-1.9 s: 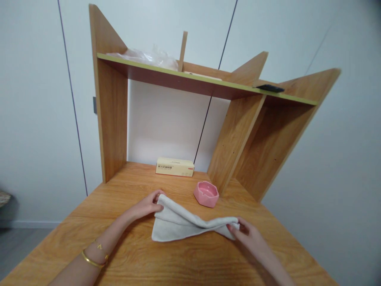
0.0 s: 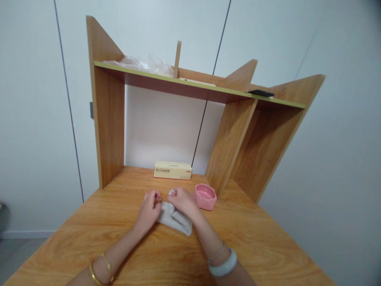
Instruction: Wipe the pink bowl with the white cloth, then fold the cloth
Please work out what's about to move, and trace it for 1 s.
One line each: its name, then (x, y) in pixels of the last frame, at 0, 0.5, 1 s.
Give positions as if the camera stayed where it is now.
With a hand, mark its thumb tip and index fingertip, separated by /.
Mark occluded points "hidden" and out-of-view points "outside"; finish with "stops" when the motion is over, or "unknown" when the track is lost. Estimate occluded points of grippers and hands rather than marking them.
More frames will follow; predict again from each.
right hand: (170, 199)/(172, 205) (187, 207)/(195, 215) unknown

